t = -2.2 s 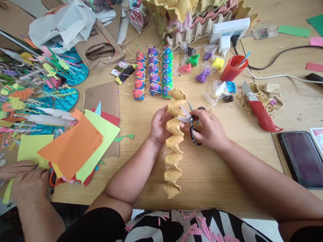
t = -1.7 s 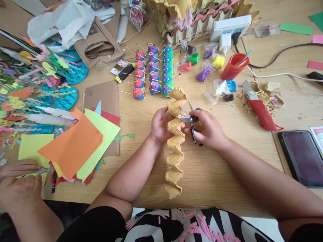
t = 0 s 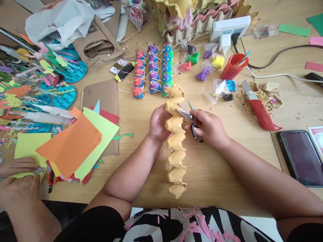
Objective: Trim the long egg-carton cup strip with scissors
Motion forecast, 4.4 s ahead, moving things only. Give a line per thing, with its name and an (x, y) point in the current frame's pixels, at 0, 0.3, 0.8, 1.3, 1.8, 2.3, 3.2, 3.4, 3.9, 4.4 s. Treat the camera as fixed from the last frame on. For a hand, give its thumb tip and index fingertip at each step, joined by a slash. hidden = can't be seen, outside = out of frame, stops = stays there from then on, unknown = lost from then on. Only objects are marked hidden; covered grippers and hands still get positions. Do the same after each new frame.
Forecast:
long yellow egg-carton cup strip: (176, 141) (177, 141) (178, 142) (166, 144) (159, 142) stops
black-handled scissors: (192, 119) (192, 118) (194, 116) (195, 121) (193, 125) (196, 124) (197, 125) (195, 122) (194, 120) (194, 119)
left hand: (163, 102)/(178, 103) (162, 103)/(174, 101) (164, 100)/(174, 104) (158, 97)/(168, 107) (158, 99)/(162, 107) (162, 99)/(163, 109) (161, 99)/(163, 110) (165, 101)/(166, 108) stops
right hand: (185, 125)/(187, 118) (186, 124)/(188, 118) (186, 123)/(190, 114) (186, 128)/(189, 128) (184, 132)/(189, 131) (189, 129)/(193, 132) (187, 131)/(190, 128) (187, 127)/(188, 121) (187, 125)/(189, 116) (187, 125)/(189, 117)

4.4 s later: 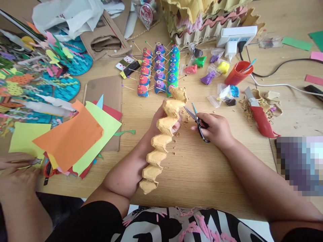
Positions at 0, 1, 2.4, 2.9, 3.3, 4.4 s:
long yellow egg-carton cup strip: (162, 141) (163, 140) (169, 140) stops
left hand: (172, 101)/(170, 107) (167, 98)/(171, 106) (167, 94)/(177, 103) (168, 95)/(177, 105) (167, 97)/(178, 107) (167, 94)/(174, 104)
right hand: (190, 126)/(192, 118) (189, 128)/(193, 121) (186, 127)/(191, 128) stops

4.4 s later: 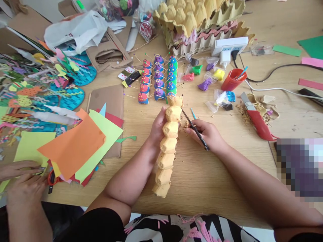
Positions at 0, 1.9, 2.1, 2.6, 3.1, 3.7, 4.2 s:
long yellow egg-carton cup strip: (168, 145) (162, 149) stops
left hand: (166, 102)/(173, 111) (167, 105)/(172, 113) (167, 104)/(173, 113) (169, 104)/(174, 116) (167, 104)/(171, 116) (168, 103)/(169, 115) (165, 105)/(169, 116)
right hand: (183, 131)/(189, 132) (188, 137)/(193, 137) stops

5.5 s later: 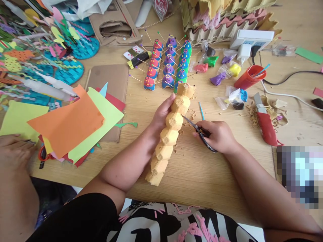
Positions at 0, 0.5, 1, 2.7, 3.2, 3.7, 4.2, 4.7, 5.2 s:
long yellow egg-carton cup strip: (170, 135) (170, 135) hidden (167, 135) (169, 135) (171, 136) (171, 136) (175, 138) (178, 143)
black-handled scissors: (199, 130) (199, 130) (199, 130) (199, 127) (203, 126) (206, 122) (205, 122) (227, 108) (242, 104)
right hand: (192, 133)/(194, 129) (192, 133)/(194, 129) (193, 132)/(194, 129) (194, 130)/(195, 128) (194, 129)/(198, 127) (196, 126)/(201, 125) (194, 127)/(201, 127) (212, 112)/(216, 111) (212, 112)/(229, 105)

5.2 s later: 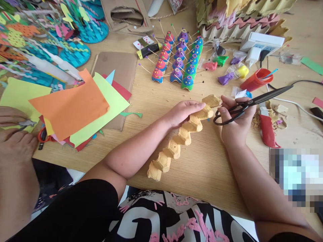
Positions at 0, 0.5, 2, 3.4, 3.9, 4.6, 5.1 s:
long yellow egg-carton cup strip: (183, 136) (176, 136) (180, 95) (173, 90) (172, 90) (173, 91) (174, 92)
black-handled scissors: (250, 103) (242, 103) (245, 108) (208, 116) (209, 116) (211, 115) (214, 117)
left hand: (209, 102)/(206, 111) (206, 99)/(208, 110) (190, 85)/(207, 101) (167, 78)/(191, 88) (165, 78)/(190, 89) (168, 78)/(195, 90) (168, 78)/(194, 91)
right hand: (219, 109)/(237, 103) (216, 109)/(228, 100) (220, 108)/(233, 104) (199, 121)/(203, 115) (200, 119)/(204, 114) stops

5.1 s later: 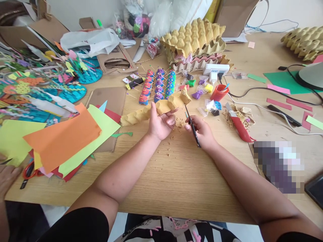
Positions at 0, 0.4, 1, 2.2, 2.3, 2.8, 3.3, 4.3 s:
left hand: (150, 100)/(171, 106) (150, 101)/(174, 105) (149, 100)/(171, 106) (153, 99)/(176, 109) (154, 99)/(176, 108) (154, 101)/(175, 108) (155, 101)/(176, 108) (153, 101)/(178, 108)

